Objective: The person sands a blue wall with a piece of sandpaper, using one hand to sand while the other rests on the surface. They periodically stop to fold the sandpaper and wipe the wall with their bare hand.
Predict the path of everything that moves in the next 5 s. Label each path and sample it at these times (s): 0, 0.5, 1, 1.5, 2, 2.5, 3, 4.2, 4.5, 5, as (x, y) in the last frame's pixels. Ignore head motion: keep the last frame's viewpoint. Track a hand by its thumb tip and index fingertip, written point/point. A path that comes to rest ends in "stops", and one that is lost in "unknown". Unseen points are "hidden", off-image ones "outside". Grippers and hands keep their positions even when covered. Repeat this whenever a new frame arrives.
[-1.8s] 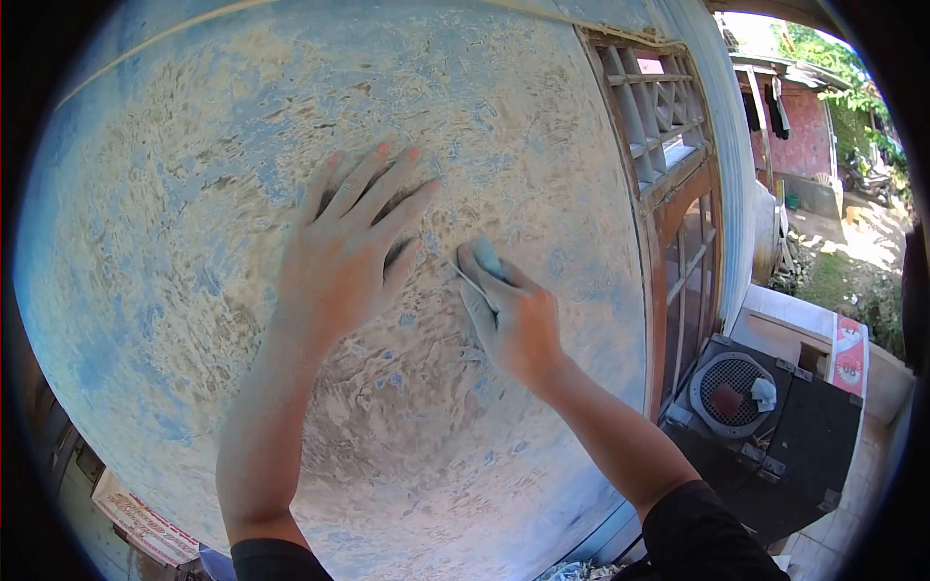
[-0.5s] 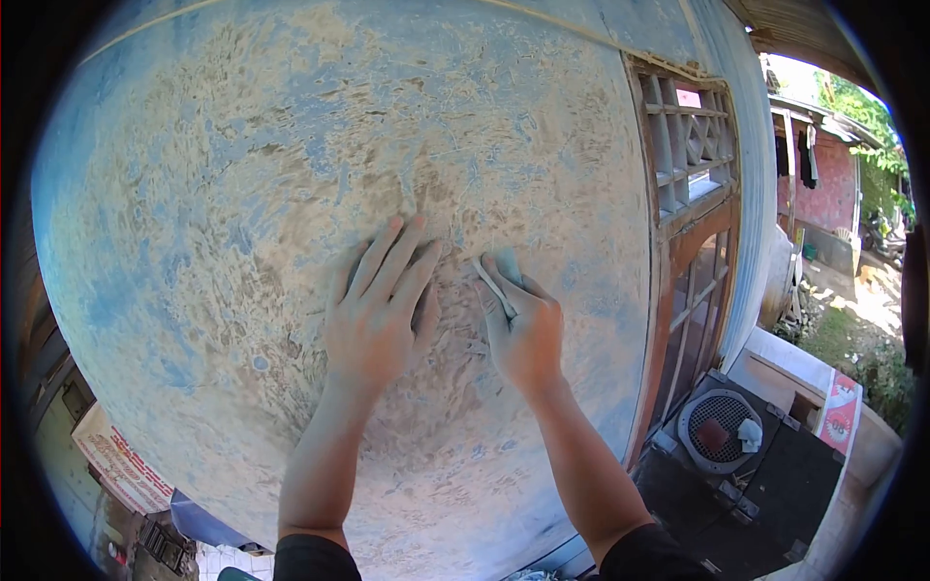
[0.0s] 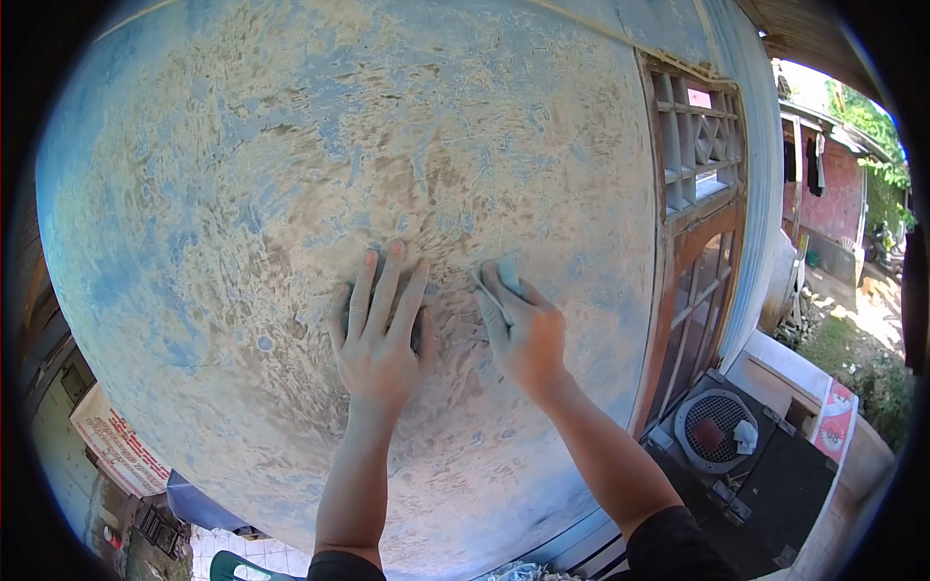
folded blue-gray sandpaper: (500, 279) (503, 265) (509, 248) (511, 262) (574, 367) (576, 373) (579, 391) (472, 288) (478, 278) (487, 228)
right hand: (484, 295)/(484, 267) (488, 282)/(486, 252) (494, 264)/(495, 233) (501, 268)/(498, 267) (593, 370)/(571, 362) (590, 381)/(599, 356) (574, 416)/(576, 380) (481, 291)/(473, 257) (480, 294)/(468, 257) (472, 256)/(464, 220)

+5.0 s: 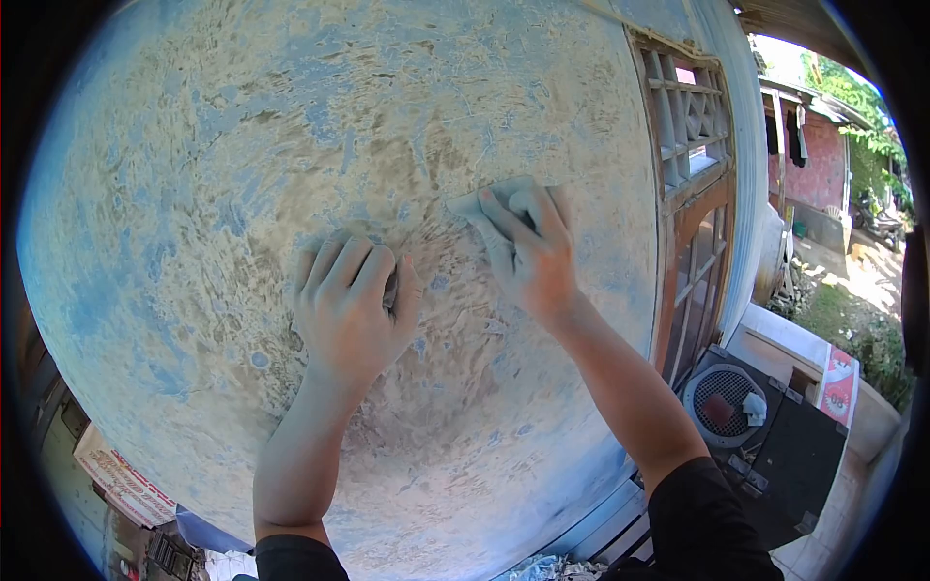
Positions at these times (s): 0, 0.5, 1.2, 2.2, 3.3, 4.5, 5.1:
folded blue-gray sandpaper: (494, 212) (469, 256) (479, 250) (476, 215) (461, 218) (479, 228) (498, 185)
left hand: (398, 255)/(382, 271) (406, 259)/(392, 272) (424, 273)/(440, 235) (429, 275)/(427, 252) (418, 274)/(421, 258) (415, 274)/(413, 267) (366, 291)/(369, 258)
right hand: (479, 244)/(470, 205) (479, 271)/(459, 235) (488, 267)/(457, 241) (478, 252)/(454, 227) (470, 253)/(452, 227) (486, 263)/(460, 243) (504, 213)/(482, 180)

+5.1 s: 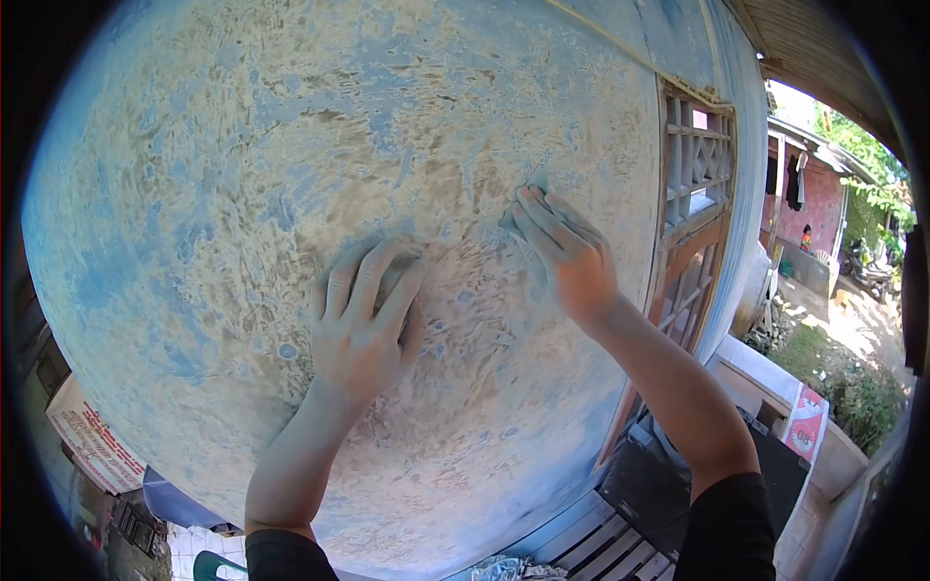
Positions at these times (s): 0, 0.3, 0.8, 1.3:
folded blue-gray sandpaper: (529, 215) (508, 242) (531, 210) (495, 248)
left hand: (404, 299)/(414, 270) (420, 317)/(438, 268) (442, 317)/(453, 266) (443, 325)/(455, 284)
right hand: (529, 240)/(516, 209) (512, 270)/(490, 248) (527, 234)/(518, 203) (488, 278)/(480, 255)

